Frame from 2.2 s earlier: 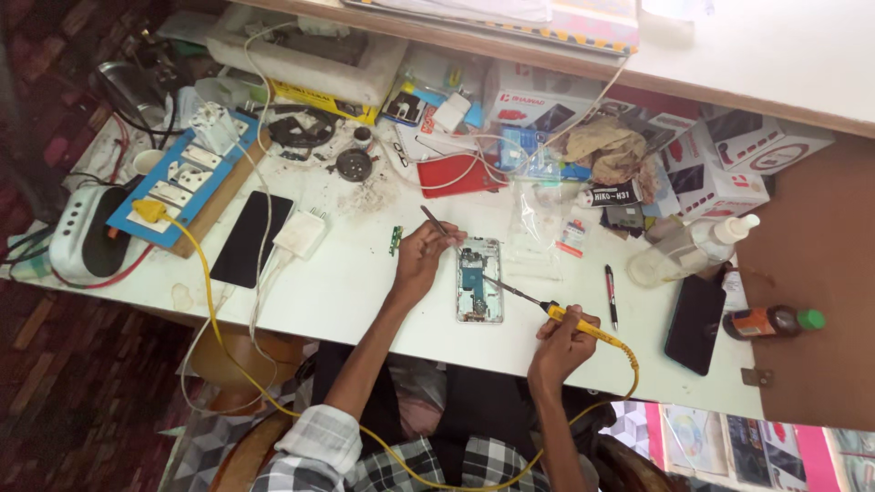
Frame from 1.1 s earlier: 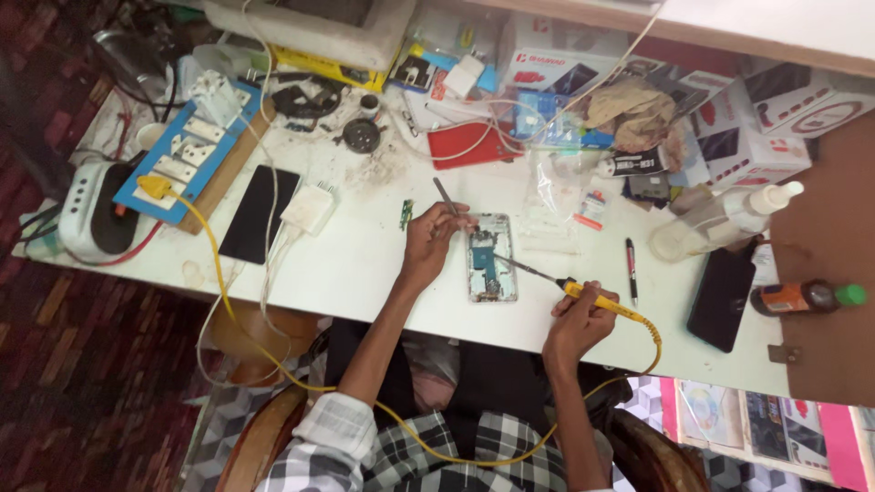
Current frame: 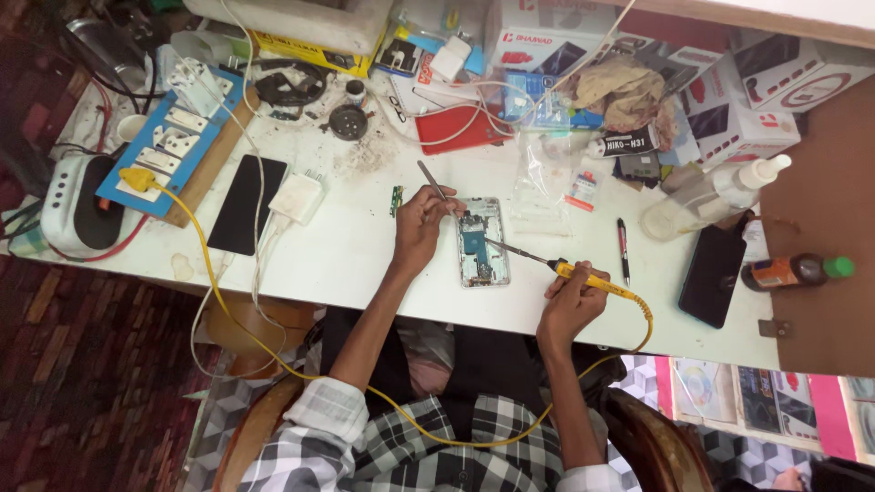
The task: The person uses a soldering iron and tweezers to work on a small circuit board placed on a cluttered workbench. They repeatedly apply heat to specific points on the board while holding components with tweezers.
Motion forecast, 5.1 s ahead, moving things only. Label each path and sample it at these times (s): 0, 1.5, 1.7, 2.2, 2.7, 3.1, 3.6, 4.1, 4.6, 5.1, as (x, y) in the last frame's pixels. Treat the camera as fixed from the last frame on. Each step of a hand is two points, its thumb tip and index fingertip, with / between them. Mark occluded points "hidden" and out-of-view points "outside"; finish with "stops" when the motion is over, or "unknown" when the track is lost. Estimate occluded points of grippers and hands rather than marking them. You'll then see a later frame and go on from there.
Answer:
metal tweezers: (437, 189) (473, 200) (480, 207) (464, 196) (431, 186) stops
left hand: (448, 203)/(455, 196) (476, 214)/(483, 207) (482, 212)/(486, 211) (467, 205)/(482, 205) (438, 189)/(453, 190) stops

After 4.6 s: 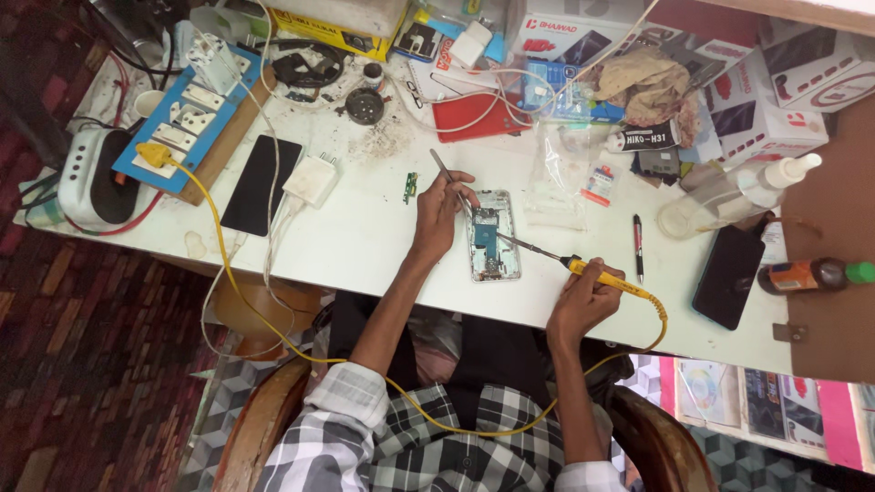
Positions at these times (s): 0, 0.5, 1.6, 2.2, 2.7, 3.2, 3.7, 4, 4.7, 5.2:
yellow soldering iron: (577, 265) (576, 266) (575, 266) (585, 268) (577, 279) (587, 280) (599, 268) (594, 260) (588, 256) (587, 256)
metal tweezers: (451, 180) (448, 178) (461, 198) (453, 194) (445, 183) (450, 190) (448, 187) (450, 190) stops
left hand: (456, 183)/(472, 182) (455, 183)/(471, 182) (470, 203)/(479, 212) (460, 199)/(469, 209) (456, 193)/(465, 205) (457, 195)/(470, 207) stops
right hand: (599, 258)/(588, 271) (597, 258)/(587, 271) (598, 257)/(589, 271) (605, 262)/(593, 271) (601, 276)/(591, 286) (611, 275)/(598, 285) (626, 265)/(608, 274) (620, 250)/(604, 258) (611, 251)/(594, 256) (610, 247)/(596, 255)

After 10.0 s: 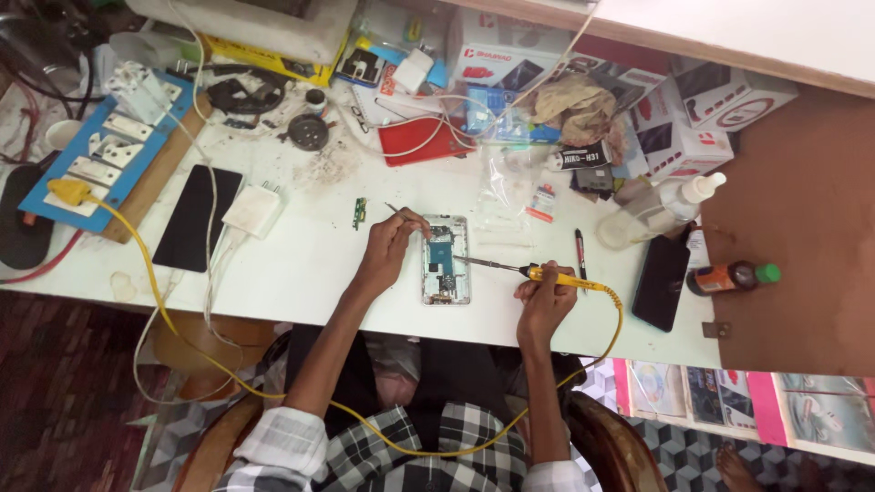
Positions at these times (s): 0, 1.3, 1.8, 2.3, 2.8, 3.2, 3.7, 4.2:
metal tweezers: (405, 217) (410, 215) (406, 213) (409, 215) (402, 206) (401, 207) (398, 204) (397, 200)
left hand: (412, 220)/(424, 233) (414, 218)/(428, 229) (416, 215)/(429, 224) (416, 219)/(430, 228) (414, 215)/(428, 226) (412, 211)/(425, 218) (413, 209)/(425, 213) (411, 206)/(423, 207)

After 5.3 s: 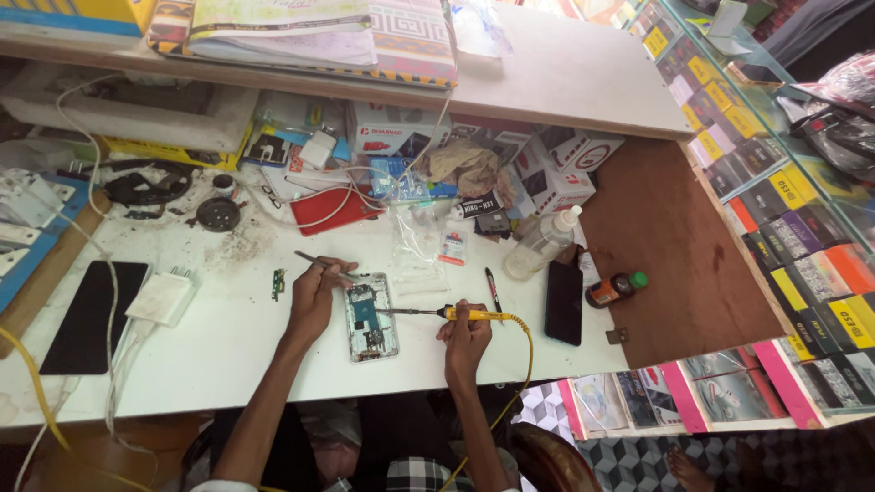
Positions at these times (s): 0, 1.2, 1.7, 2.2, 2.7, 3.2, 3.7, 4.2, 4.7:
left hand: (338, 267)/(348, 269) (324, 279)/(338, 277) (330, 279)/(341, 279) (330, 279)/(340, 280) (333, 282)/(345, 286) stops

